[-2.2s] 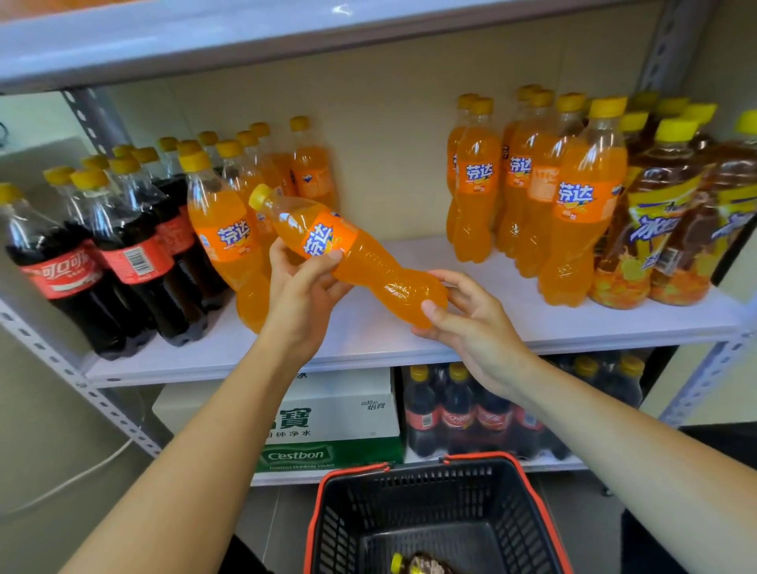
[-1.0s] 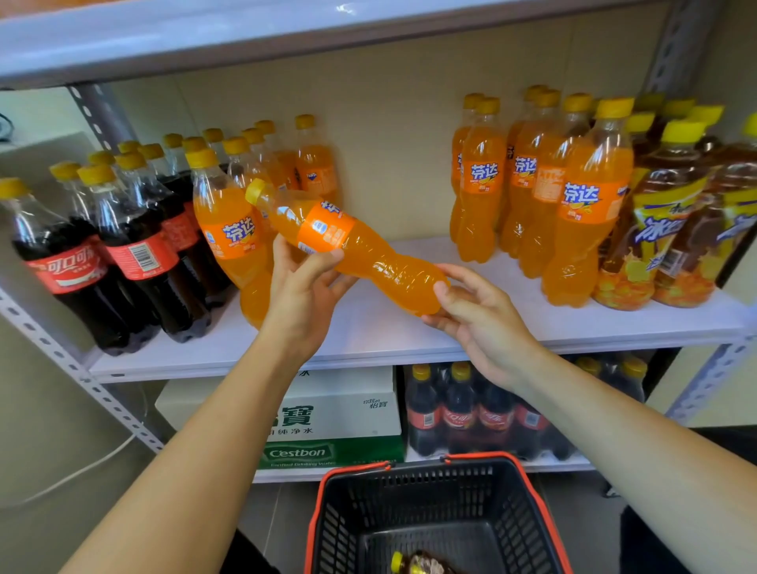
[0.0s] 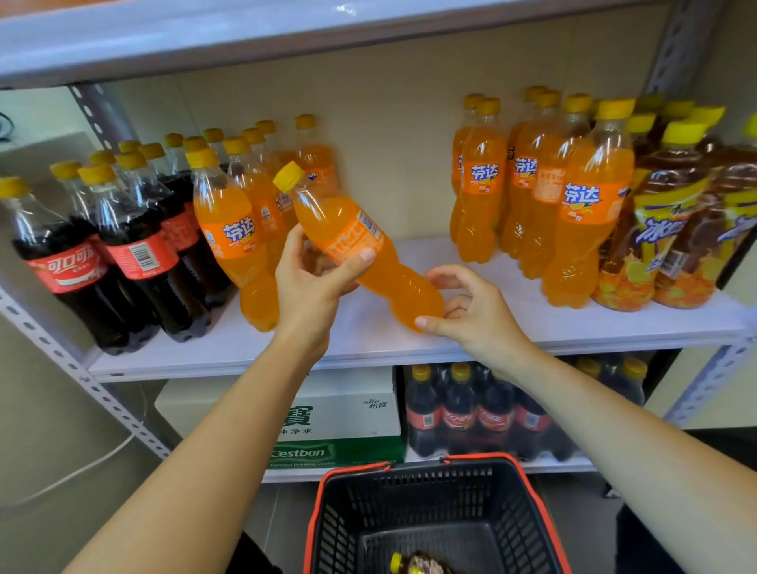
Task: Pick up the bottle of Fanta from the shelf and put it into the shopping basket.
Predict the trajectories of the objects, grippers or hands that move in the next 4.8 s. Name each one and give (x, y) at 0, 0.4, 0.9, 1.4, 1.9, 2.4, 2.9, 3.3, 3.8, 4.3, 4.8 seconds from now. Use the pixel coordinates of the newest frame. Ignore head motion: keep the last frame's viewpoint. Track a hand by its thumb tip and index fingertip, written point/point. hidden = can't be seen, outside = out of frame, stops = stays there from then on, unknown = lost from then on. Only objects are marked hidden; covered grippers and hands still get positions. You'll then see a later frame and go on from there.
orange Fanta bottle: (361, 249) (365, 245) (383, 238) (377, 237) (394, 231) (405, 219) (388, 230) (401, 241) (423, 214) (473, 206) (490, 192)
orange Fanta bottle: (317, 169) (317, 169) (317, 169) (317, 169) (317, 169) (317, 169) (317, 169) (317, 169) (317, 169) (334, 185) (338, 182)
left hand: (367, 251)/(335, 226) (378, 251)/(336, 215) (361, 194)/(347, 144) (361, 181)/(361, 145) (367, 200)/(351, 157) (409, 288)/(402, 250) (387, 243)/(402, 246) (403, 258)/(412, 251) (400, 253)/(404, 232) (352, 237)/(329, 222) (353, 230)/(323, 214)
right hand: (413, 321)/(426, 273) (409, 307)/(414, 273) (382, 273)/(396, 212) (383, 294)/(389, 222) (398, 295)/(401, 252) (419, 252)/(408, 240) (415, 303)/(415, 241) (408, 297)/(427, 237) (412, 295)/(428, 251) (464, 268)/(482, 231) (472, 259)/(495, 238)

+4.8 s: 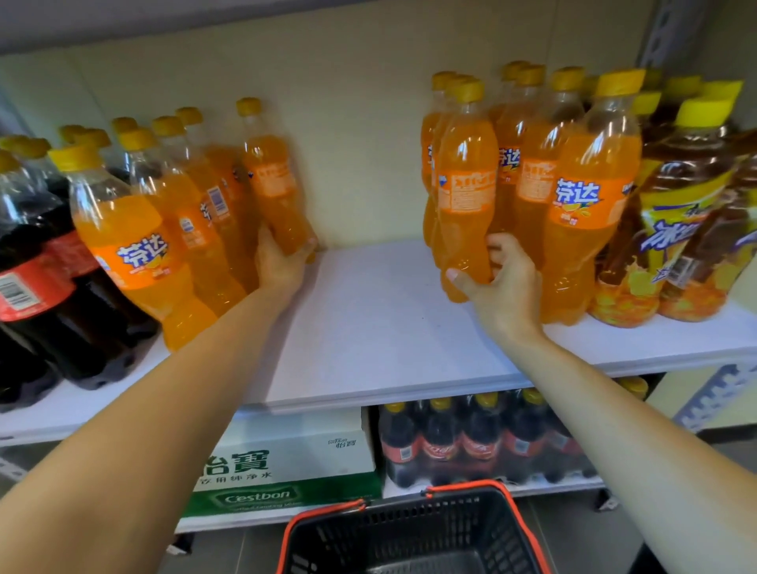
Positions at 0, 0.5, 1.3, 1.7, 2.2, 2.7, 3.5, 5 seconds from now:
orange Fanta bottle: (276, 183) (321, 193) (349, 243) (415, 279) (403, 269) (395, 256) (372, 256) (310, 252)
left hand: (311, 236)/(275, 218) (351, 258)/(325, 237) (374, 328)/(356, 287) (407, 374)/(380, 313) (397, 346)/(375, 286) (376, 331)/(380, 287) (387, 310)/(352, 241) (316, 245)/(324, 240)
right hand: (448, 269)/(474, 244) (439, 296)/(443, 269) (422, 309)/(437, 268) (413, 301)/(418, 262) (414, 266)/(418, 238) (407, 255)/(409, 224) (409, 237)/(411, 181) (391, 342)/(376, 281)

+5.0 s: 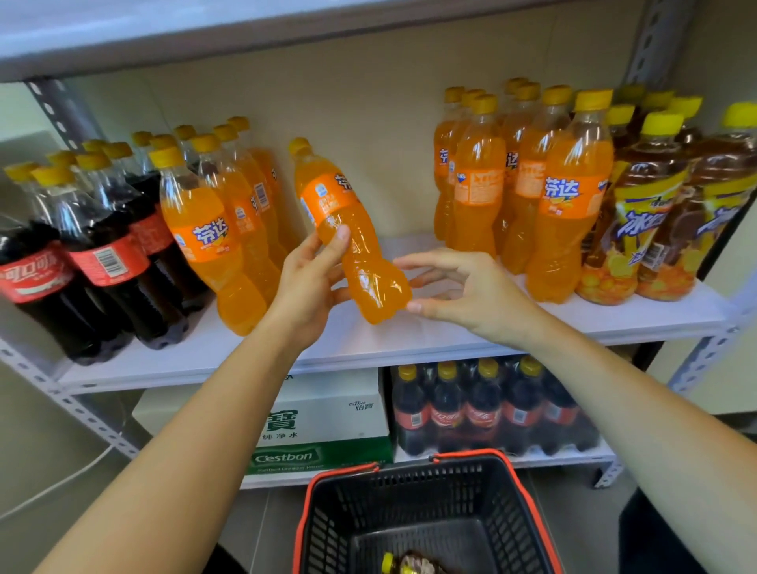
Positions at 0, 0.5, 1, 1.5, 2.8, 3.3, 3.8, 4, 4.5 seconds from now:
orange Fanta bottle: (348, 230) (364, 236) (351, 222) (379, 203) (508, 205) stops
orange Fanta bottle: (208, 241) (208, 241) (208, 241) (208, 241) (227, 245) (355, 249) (410, 243) (421, 239) (413, 237)
left hand: (349, 227)/(353, 226) (360, 234)/(373, 239) (362, 236)/(352, 221) (390, 260)/(348, 197) (272, 302)/(256, 287) (375, 320)/(368, 301) (415, 335)/(393, 262) (421, 337)/(392, 256) (416, 328)/(384, 255)
right hand: (408, 306)/(396, 257) (396, 270)/(402, 219) (414, 290)/(411, 239) (390, 299)/(396, 247) (477, 286)/(505, 266) (414, 305)/(417, 271) (409, 267)/(423, 247) (409, 266)/(419, 241) (408, 261)/(412, 233)

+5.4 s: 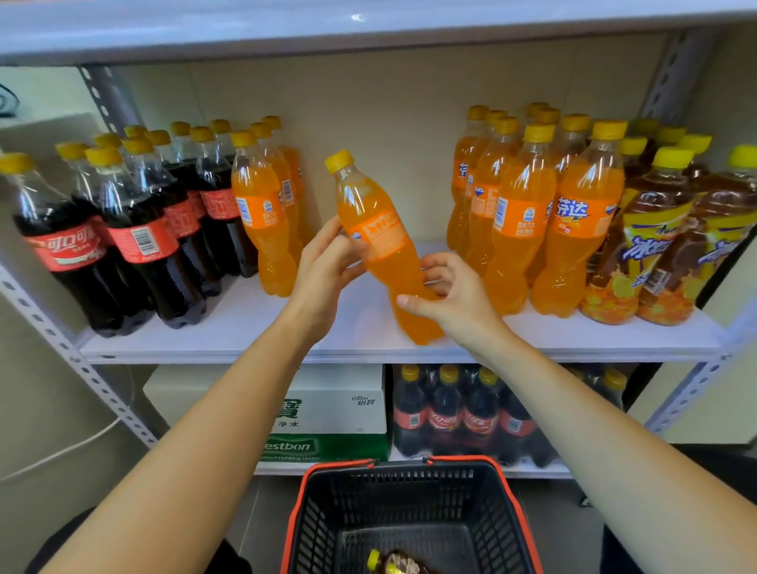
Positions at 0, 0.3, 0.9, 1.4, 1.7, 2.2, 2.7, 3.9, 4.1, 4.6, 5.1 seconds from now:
orange Fanta bottle: (384, 247) (385, 245) (392, 242) (396, 247) (392, 257) (393, 240) (399, 238) (406, 245) (397, 238) (369, 238) (407, 216)
left hand: (369, 243)/(371, 221) (382, 247)/(356, 211) (388, 236)/(366, 199) (375, 200)/(375, 166) (379, 215)/(400, 216) (359, 215)/(356, 170) (381, 268)/(383, 255) (394, 326)/(393, 260) (389, 305)/(384, 284) (364, 279)/(352, 261) (282, 260)/(254, 253)
right hand: (397, 300)/(418, 266) (395, 302)/(407, 267) (395, 269)/(420, 216) (390, 269)/(406, 211) (395, 283)/(406, 236) (393, 258)/(412, 219) (403, 290)/(411, 249) (409, 277)/(395, 273) (398, 293)/(391, 270) (372, 314)/(382, 263) (398, 284)/(417, 252)

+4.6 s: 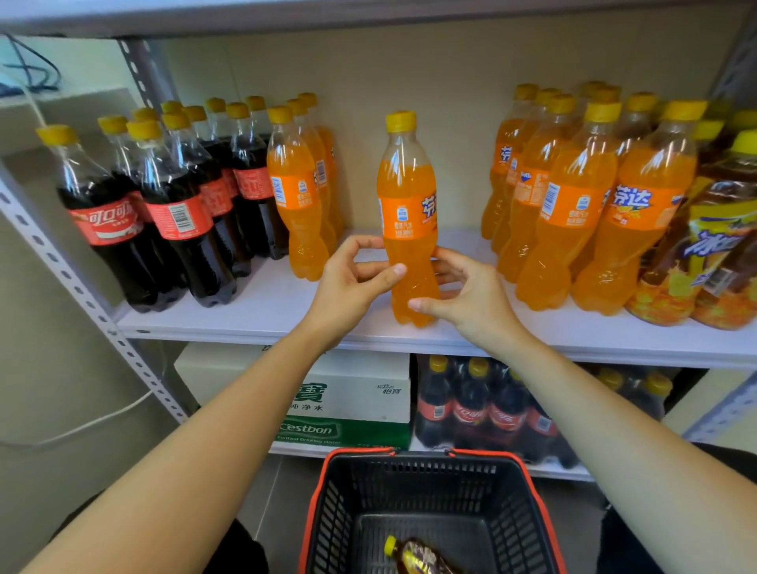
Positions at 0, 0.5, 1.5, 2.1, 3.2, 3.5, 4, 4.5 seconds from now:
orange Fanta bottle: (408, 222) (442, 200) (462, 167) (470, 160) stops
orange Fanta bottle: (297, 194) (297, 194) (333, 201) (362, 203) (383, 214) (381, 216) (385, 214) (401, 215)
left hand: (400, 265)/(387, 247) (314, 243)/(286, 235) (351, 254)/(335, 239) (385, 257)/(384, 236) (380, 222)/(369, 197) (383, 220)/(368, 203) (386, 234)/(373, 210) (400, 238)/(364, 194)
right hand: (406, 302)/(418, 250) (432, 272)/(454, 240) (428, 241)/(446, 206) (386, 305)/(404, 259) (453, 255)/(430, 263) (431, 283)/(448, 255) (428, 271)/(424, 251) (425, 264)/(412, 248)

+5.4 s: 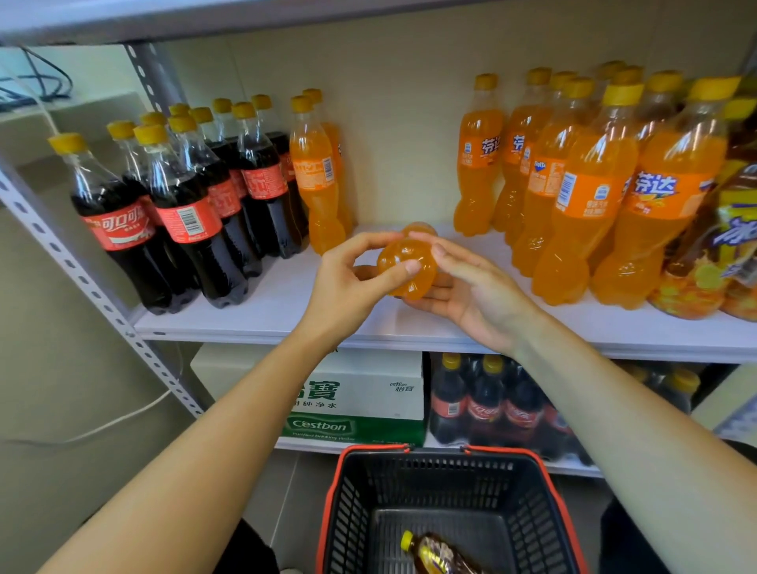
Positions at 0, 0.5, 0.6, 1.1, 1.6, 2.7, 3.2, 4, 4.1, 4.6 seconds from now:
orange Fanta bottle: (409, 263) (417, 257) (416, 254) (401, 232) (398, 220) (404, 204) (441, 191) (473, 170) stops
orange Fanta bottle: (315, 175) (315, 175) (315, 175) (315, 175) (315, 175) (315, 175) (315, 175) (324, 183) (334, 189) (397, 207)
left hand: (410, 262)/(402, 237) (373, 250)/(393, 262) (379, 247)/(390, 244) (412, 223)/(376, 187) (411, 257)/(379, 182) (417, 222)/(378, 163) (347, 213)/(332, 194) (345, 245)/(324, 229) (351, 254)/(333, 236) (367, 228)/(375, 224)
right hand: (430, 248)/(407, 235) (419, 267)/(415, 262) (417, 275)/(415, 269) (406, 298)/(430, 273) (439, 184)/(450, 136) (420, 285)/(433, 240) (429, 264)/(446, 238) (447, 255)/(471, 222) (443, 264)/(465, 232) (391, 296)/(400, 259)

